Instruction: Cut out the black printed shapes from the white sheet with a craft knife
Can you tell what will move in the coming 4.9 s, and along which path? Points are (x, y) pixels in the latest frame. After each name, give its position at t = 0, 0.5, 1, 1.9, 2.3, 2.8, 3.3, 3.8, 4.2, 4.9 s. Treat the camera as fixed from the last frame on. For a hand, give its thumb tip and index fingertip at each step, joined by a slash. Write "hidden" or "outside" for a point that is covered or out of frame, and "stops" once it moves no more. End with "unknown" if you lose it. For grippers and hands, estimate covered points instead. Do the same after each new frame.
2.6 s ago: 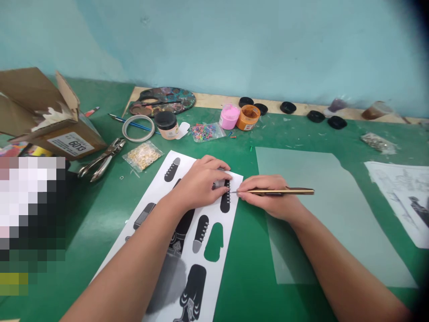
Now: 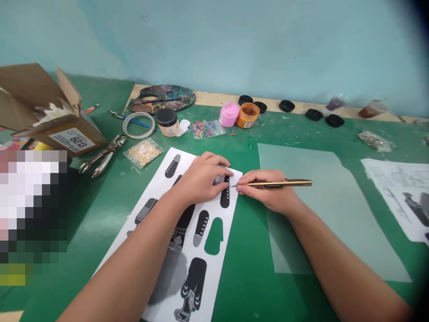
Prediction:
white sheet with black printed shapes: (176, 238) (175, 238) (175, 238) (175, 239) (175, 239) (175, 238) (175, 238) (175, 237) (186, 238) (215, 247)
gold craft knife: (273, 183) (273, 184) (273, 184) (273, 186) (273, 186) (273, 187) (273, 187) (282, 177) (282, 187) (254, 183)
right hand: (239, 188)/(238, 187) (239, 189)/(238, 188) (239, 189)/(238, 189) (239, 190)/(239, 190) (240, 190)/(239, 191) (240, 189)/(238, 193) (240, 190)/(240, 193) (245, 179)/(247, 180) (243, 179)/(244, 179) (220, 180)/(220, 182)

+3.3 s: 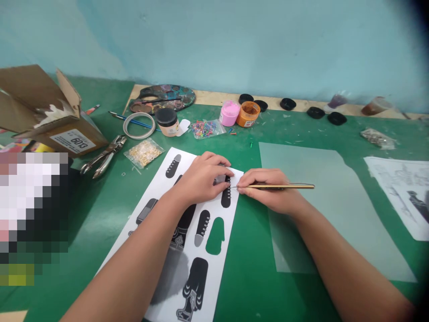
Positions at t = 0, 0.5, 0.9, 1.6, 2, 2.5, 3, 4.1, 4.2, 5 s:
white sheet with black printed shapes: (177, 237) (177, 237) (188, 238) (216, 246) (215, 241) (216, 243) (215, 244) (215, 246) (215, 247) (218, 255)
gold craft knife: (275, 186) (284, 176) (284, 186) (255, 182) (252, 185) (251, 185) (249, 189) (258, 185) (261, 190) (277, 189)
right hand: (241, 189)/(241, 192) (246, 178)/(248, 179) (244, 178)/(245, 178) (221, 180)/(221, 181) (221, 181)/(220, 185) (220, 182)/(220, 184) (220, 183)/(217, 187) (225, 179)/(224, 179) (227, 178)/(221, 177) (239, 175)/(231, 172)

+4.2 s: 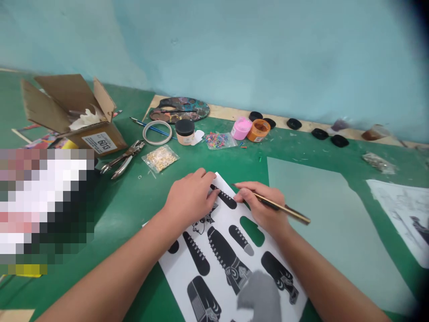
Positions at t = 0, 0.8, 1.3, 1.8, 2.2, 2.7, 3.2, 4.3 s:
white sheet with black printed shapes: (225, 258) (228, 267) (228, 269) (228, 267) (228, 268) (229, 268) (228, 267) (231, 270)
gold craft knife: (273, 204) (289, 204) (269, 203) (271, 196) (270, 205) (268, 207) (267, 207) (268, 213)
left hand: (215, 190)/(213, 180) (231, 206)/(222, 179) (226, 198)/(223, 177) stops
right hand: (241, 190)/(235, 188) (253, 188)/(244, 184) (237, 195)/(234, 200) (237, 195)/(237, 192) (236, 197)/(234, 198) (237, 199)/(234, 200) (236, 198)/(233, 200) (236, 200)/(234, 203)

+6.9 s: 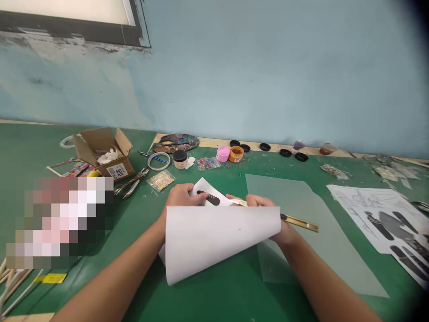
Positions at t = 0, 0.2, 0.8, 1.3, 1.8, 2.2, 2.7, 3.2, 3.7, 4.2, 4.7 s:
white sheet with black printed shapes: (211, 228) (220, 245) (247, 210) (247, 209) (247, 211) (248, 209) (248, 208) (231, 222) (214, 209) (217, 211) (211, 200)
gold craft knife: (285, 217) (288, 213) (242, 211) (239, 216) (242, 220) (241, 219) (241, 211) (233, 239) (231, 229) (244, 206) (266, 211)
left hand: (204, 193)/(192, 199) (197, 187)/(181, 194) (223, 209)/(218, 201) (226, 214)/(217, 219) (226, 207)/(219, 216) (224, 207)/(219, 217) (222, 219)/(214, 217) (230, 266)/(217, 234) (216, 235)/(217, 228) (229, 239)/(231, 212) (219, 226)/(219, 197)
right hand: (255, 211)/(260, 216) (262, 214)/(272, 219) (230, 201)/(237, 200) (224, 213)/(234, 208) (226, 210)/(241, 208) (225, 210)/(239, 207) (231, 202)/(240, 199) (223, 236)/(225, 229) (220, 232)/(223, 221) (231, 197)/(235, 198) (238, 210)/(233, 207)

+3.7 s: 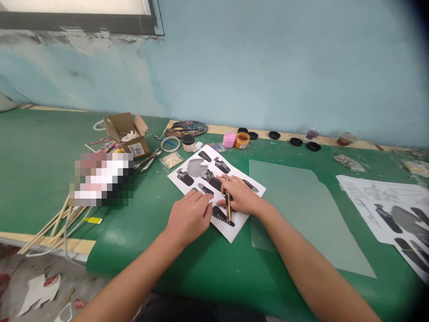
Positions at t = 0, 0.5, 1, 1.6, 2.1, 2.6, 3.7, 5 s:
white sheet with black printed shapes: (214, 185) (217, 187) (213, 180) (213, 180) (211, 180) (208, 180) (207, 180) (203, 175)
gold craft knife: (228, 204) (241, 184) (258, 186) (253, 196) (243, 209) (240, 210) (229, 208) (226, 209)
left hand: (213, 204)/(215, 200) (225, 210)/(230, 190) (218, 201)/(221, 178) (219, 194)/(224, 179) (212, 189)/(223, 184) (206, 195)/(224, 183) (209, 195)/(224, 182) (203, 195)/(220, 187)
right hand: (219, 205)/(222, 197) (230, 176)/(234, 178) (233, 184)/(230, 183) (229, 199)/(228, 196) (228, 199)/(225, 198) (227, 203)/(226, 203) (219, 205)/(220, 203) (220, 204)/(223, 205)

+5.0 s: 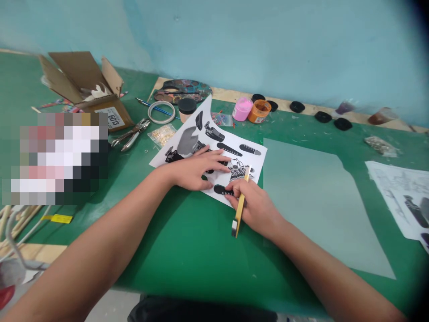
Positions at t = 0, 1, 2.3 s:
gold craft knife: (241, 203) (238, 202) (281, 186)
left hand: (209, 184)/(231, 173) (210, 192)/(231, 176) (217, 188)/(231, 183)
right hand: (231, 196)/(237, 199) (228, 197)/(235, 197) (276, 170)/(243, 183)

